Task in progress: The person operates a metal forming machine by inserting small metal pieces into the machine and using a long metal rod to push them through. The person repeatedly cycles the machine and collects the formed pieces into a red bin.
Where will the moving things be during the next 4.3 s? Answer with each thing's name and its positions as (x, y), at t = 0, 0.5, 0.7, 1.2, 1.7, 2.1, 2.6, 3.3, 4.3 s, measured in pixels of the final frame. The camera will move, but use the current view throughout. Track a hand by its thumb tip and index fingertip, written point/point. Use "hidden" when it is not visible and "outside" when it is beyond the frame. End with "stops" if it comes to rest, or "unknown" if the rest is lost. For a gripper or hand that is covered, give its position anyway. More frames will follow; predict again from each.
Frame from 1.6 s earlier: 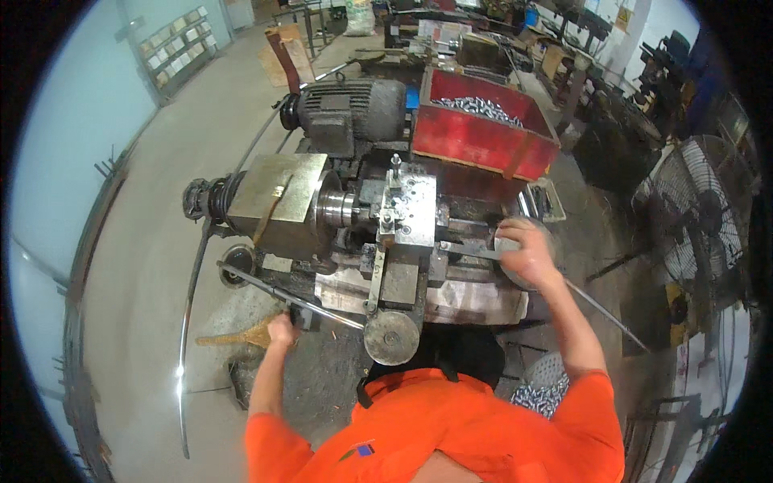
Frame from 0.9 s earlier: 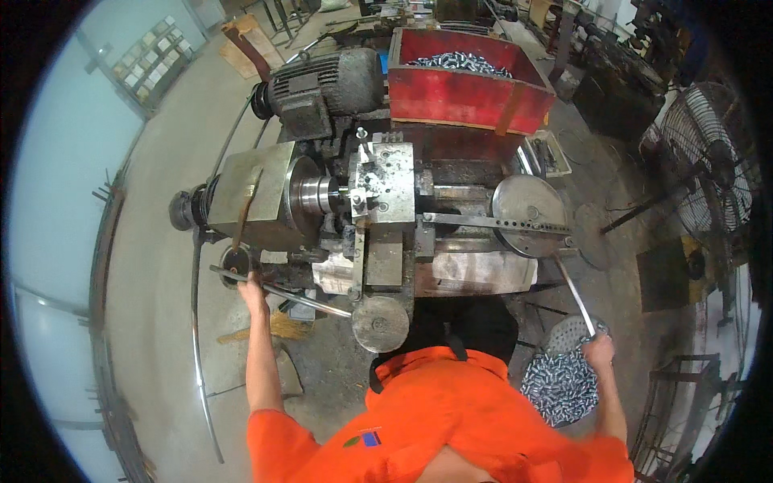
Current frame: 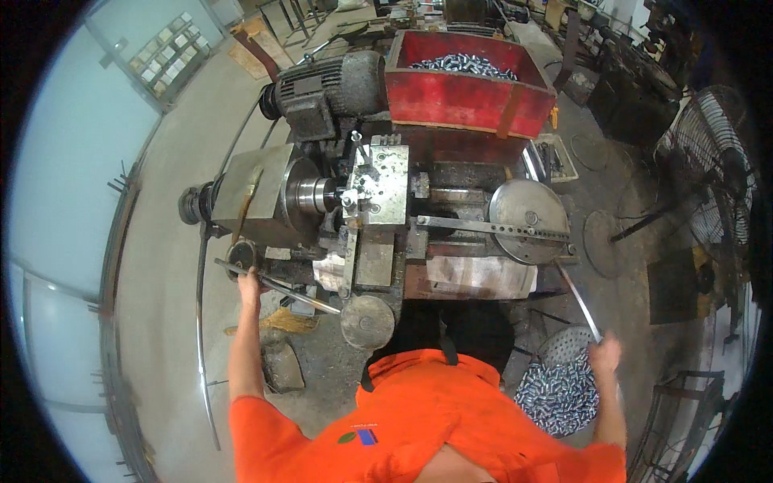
long curved metal lever rod: (199, 290) (199, 290) (199, 290) (199, 290) (201, 287) (215, 285) (215, 288) stops
chrome feed lever on large disc: (585, 312) (624, 293) stops
left hand: (253, 265)/(257, 269) (283, 289)/(277, 290) (305, 295)/(297, 301) (305, 308)/(294, 301) (197, 329)/(205, 341) (225, 334)/(226, 347) (249, 304)/(240, 294) (317, 269)/(317, 261) (335, 263)/(334, 257)
right hand: (594, 346)/(607, 331) (565, 319)/(583, 295) (532, 336)/(538, 319) (500, 255)/(496, 233) (330, 208)/(332, 198) (340, 203)/(343, 194) (468, 176)/(459, 145) (554, 377)/(557, 374) (548, 344)/(550, 334)

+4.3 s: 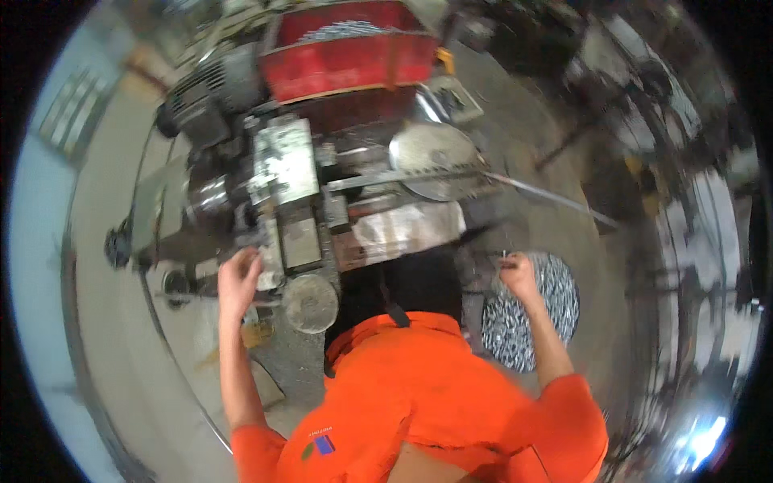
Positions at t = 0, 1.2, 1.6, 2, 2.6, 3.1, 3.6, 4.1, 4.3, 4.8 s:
long curved metal lever rod: (163, 338) (163, 338) (163, 338) (169, 351) (146, 338) stops
chrome feed lever on large disc: (556, 197) (556, 197) (556, 197) (556, 197) (556, 197) (556, 197) (558, 201) (495, 255) (486, 257) (530, 220)
steel tool carriage block: (285, 162) (285, 162) (285, 162) (285, 162) (285, 162) (285, 162) (303, 165) (283, 170) stops
small cylindrical metal piece: (505, 256) (267, 238) (249, 185) (239, 186) (248, 183) (244, 190) stops
left hand: (260, 260)/(258, 255) (261, 271)/(257, 256) (179, 384)/(171, 378) (209, 388)/(204, 391) (161, 391)/(160, 392) (248, 316)/(240, 318) (216, 308)/(211, 307) (194, 293)/(194, 293) (195, 292)/(194, 290) (195, 291)/(200, 294)
right hand: (498, 274)/(497, 264) (305, 253)/(283, 245) (262, 196)/(256, 191) (248, 193)/(248, 189) (254, 193)/(254, 189) (357, 208)/(340, 191) (553, 212)/(561, 200) (505, 295)/(500, 288) (494, 302)/(486, 294) (545, 242)/(553, 222)

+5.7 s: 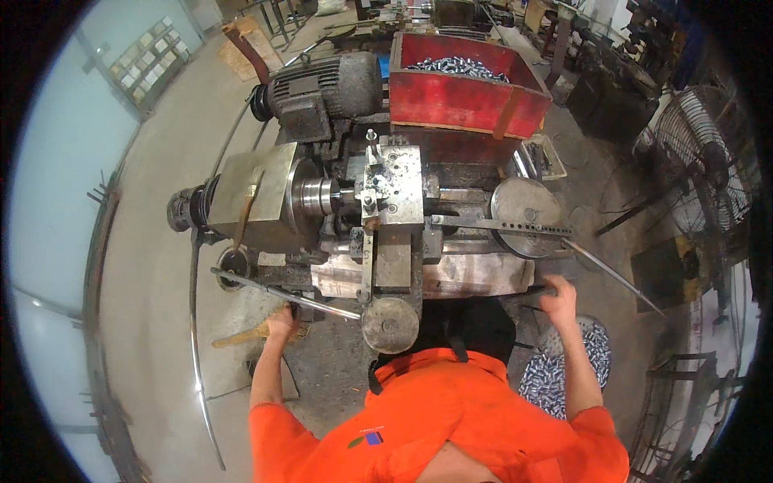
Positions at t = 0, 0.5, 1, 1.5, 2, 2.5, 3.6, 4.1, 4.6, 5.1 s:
long curved metal lever rod: (193, 302) (192, 304) (194, 306) (200, 302) (208, 296) (233, 294) stops
small cylindrical metal piece: (344, 196) (338, 194) (327, 201) (335, 196) (420, 56) hidden hidden hidden hidden hidden
left hand: (303, 313)/(290, 312) (199, 316)/(194, 314) (191, 349)/(199, 361) (207, 348)/(213, 362) (232, 348)/(219, 349) (319, 293)/(315, 286) (302, 278)/(298, 277) stops
right hand: (544, 296)/(545, 276) (356, 215)/(352, 201) (342, 213)/(341, 203) (345, 211)/(344, 201) (418, 106)/(410, 80) (591, 282)/(592, 267) (577, 370)/(593, 373) (562, 348)/(577, 346) (574, 348)/(575, 344) (575, 336)/(577, 333)

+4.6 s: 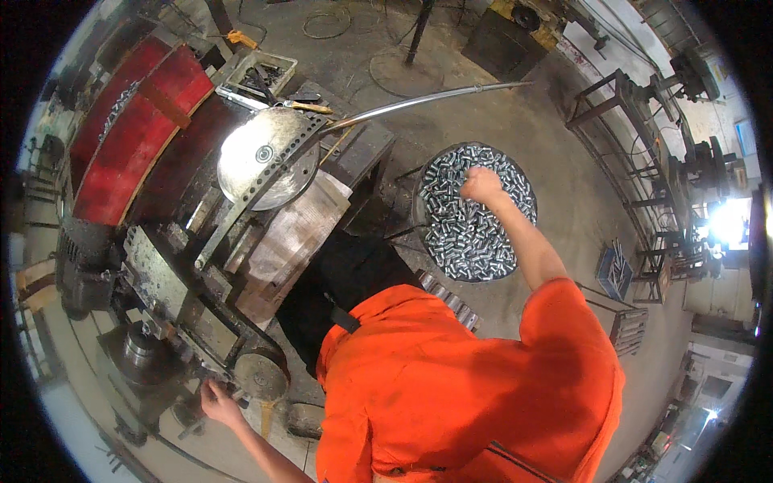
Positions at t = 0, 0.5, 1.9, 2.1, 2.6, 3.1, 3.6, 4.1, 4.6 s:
long curved metal lever rod: (187, 456) (187, 456) (187, 456) (187, 456) (218, 460) (201, 470) stops
chrome feed lever on large disc: (429, 97) (429, 97) (429, 97) (429, 97) (429, 97) (429, 97) (428, 104) (424, 148) (398, 207)
small cylindrical metal piece: hidden hidden (198, 303) (160, 281) (162, 276) (162, 280) (163, 299) stops
left hand: (210, 379)/(208, 378) (209, 378)/(209, 378) (187, 383)/(191, 374) (196, 455)/(187, 455) (262, 468)/(261, 473) outside (245, 397)/(241, 396) (193, 414)/(200, 410) (192, 411)/(196, 407)
right hand: (466, 189)/(464, 182) (458, 174)/(458, 169) (204, 353)/(189, 348) (164, 318)/(159, 309) (159, 318)/(155, 307) (165, 319)/(157, 315) (349, 132)/(331, 114) (466, 166)/(468, 159) (439, 246)/(431, 238)

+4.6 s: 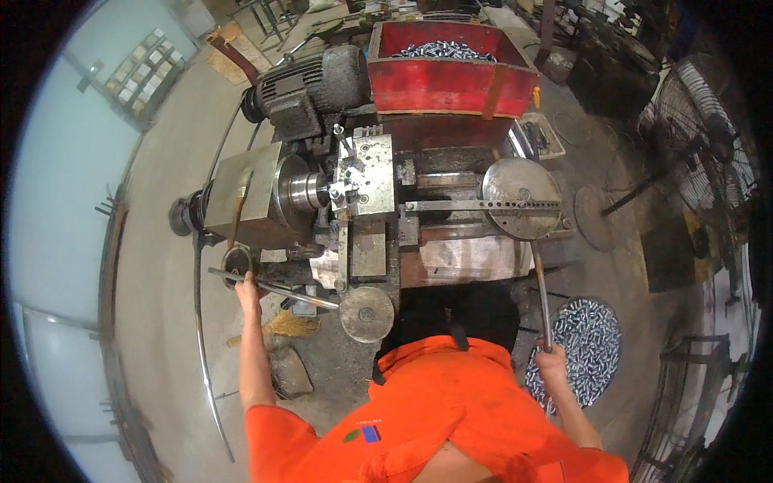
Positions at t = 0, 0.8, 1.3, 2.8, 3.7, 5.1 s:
long curved metal lever rod: (197, 302) (197, 302) (197, 302) (219, 292) (214, 310) (214, 310)
chrome feed lever on large disc: (545, 308) (621, 255) stops
left hand: (247, 270)/(251, 272) (289, 298)/(280, 300) (304, 308)/(292, 304) (227, 346)/(231, 357) (313, 269)/(309, 270) (394, 262)/(399, 276)
right hand: (540, 356)/(538, 347) (570, 291)/(585, 263) (540, 273)/(540, 252) (333, 201)/(334, 195) (578, 288)/(579, 279) (421, 306)/(395, 279)

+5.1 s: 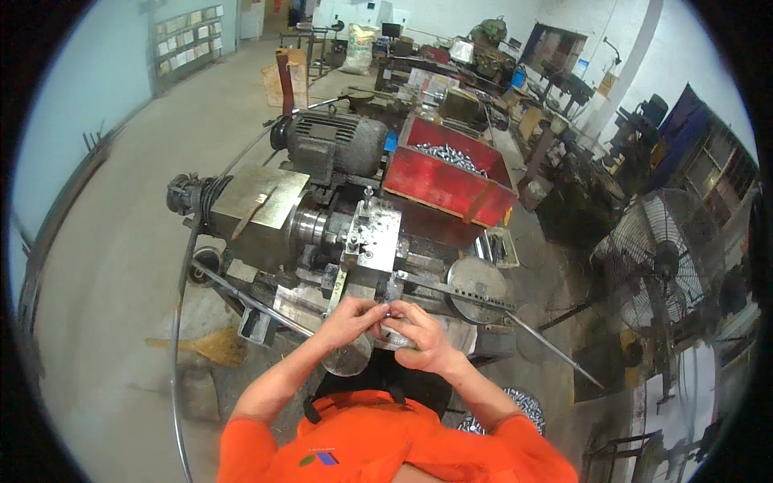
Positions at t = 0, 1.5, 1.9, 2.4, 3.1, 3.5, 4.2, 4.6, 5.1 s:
long curved metal lever rod: (179, 302) (175, 309) (143, 290) (156, 282) stops
chrome feed lever on large disc: (558, 350) (558, 350) (558, 350) (558, 350) (521, 369) (485, 381) (548, 351) (552, 346) (552, 346)
small cylindrical metal piece: (385, 314) (336, 232) (347, 233) (325, 236) stops
left hand: (386, 308)/(381, 323) (179, 364)/(169, 363) (122, 331)/(122, 329) (247, 338)/(239, 329) (212, 280)/(212, 284) (217, 279)/(217, 281) (226, 276)/(231, 286) (247, 325)/(235, 323) (249, 336)/(239, 329)
right hand: (400, 350)/(388, 321) (336, 248)/(331, 242) (344, 250)/(337, 242) (445, 299)/(436, 278) (526, 393)/(531, 390) (474, 419)/(469, 412) (547, 359)/(561, 343) (491, 383)/(503, 363) (479, 369)/(479, 356)

